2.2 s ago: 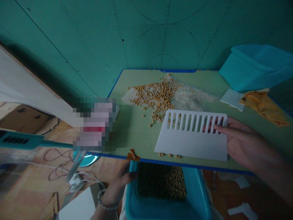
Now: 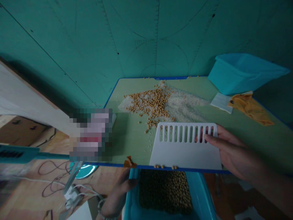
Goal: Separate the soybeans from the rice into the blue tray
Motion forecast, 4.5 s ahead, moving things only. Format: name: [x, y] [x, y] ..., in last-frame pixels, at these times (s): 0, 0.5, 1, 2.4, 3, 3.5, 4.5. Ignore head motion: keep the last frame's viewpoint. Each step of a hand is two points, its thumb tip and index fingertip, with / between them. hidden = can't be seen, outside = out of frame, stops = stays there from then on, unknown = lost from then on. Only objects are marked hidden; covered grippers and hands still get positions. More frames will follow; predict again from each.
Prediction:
white slotted plastic scraper: [187, 145] [186, 146] [186, 147] [190, 109] [168, 110] [169, 113] [165, 128]
right hand: [201, 133]/[200, 132] [198, 138]/[195, 132] [199, 141]/[197, 137] [200, 107]/[208, 99] [176, 106]/[179, 99] [177, 109]/[180, 101] [174, 121]/[176, 115]

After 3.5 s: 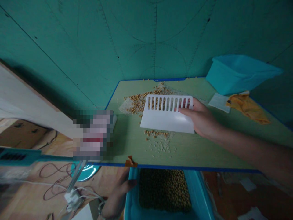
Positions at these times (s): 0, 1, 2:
white slotted plastic scraper: [168, 113] [165, 128] [163, 135]
right hand: [176, 109]/[179, 102] [173, 121]/[175, 115] [172, 129]/[173, 122]

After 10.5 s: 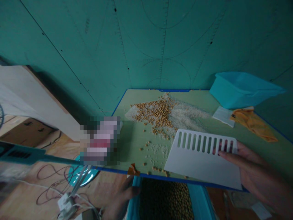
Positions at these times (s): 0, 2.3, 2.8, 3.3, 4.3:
white slotted plastic scraper: [206, 158] [206, 161] [211, 154] [210, 156] [196, 153]
left hand: [134, 188]/[139, 172] [139, 190]/[145, 174] [138, 189]/[144, 174] unknown
right hand: [215, 151]/[212, 140] [216, 152]/[212, 143] [221, 149]/[220, 139] [219, 151]/[216, 138] [208, 147]/[206, 138]

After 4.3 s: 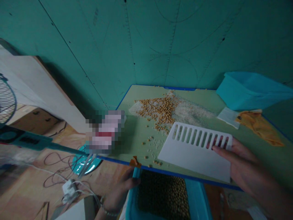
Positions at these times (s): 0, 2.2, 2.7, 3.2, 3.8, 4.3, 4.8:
white slotted plastic scraper: [198, 150] [183, 154] [184, 155] [190, 147] [187, 147] [191, 139] [187, 137]
left hand: [137, 179]/[142, 164] [131, 176]/[133, 163] [131, 176]/[136, 161] [130, 174]/[135, 161] [130, 176]/[135, 159] [129, 177]/[133, 162] [128, 178]/[133, 163]
right hand: [211, 145]/[209, 137] [194, 143]/[191, 141] [196, 145]/[192, 143] [200, 140]/[201, 133] [200, 144]/[200, 138] [200, 135]/[205, 130] [194, 132]/[200, 129]

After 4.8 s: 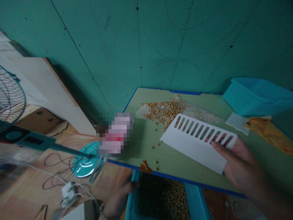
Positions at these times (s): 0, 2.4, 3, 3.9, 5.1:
white slotted plastic scraper: [200, 142] [181, 154] [182, 156] [184, 157] [227, 118]
right hand: [207, 138]/[213, 135] [191, 146]/[191, 141] [193, 149]/[193, 145] [195, 151]/[196, 147] [233, 115]/[246, 117]

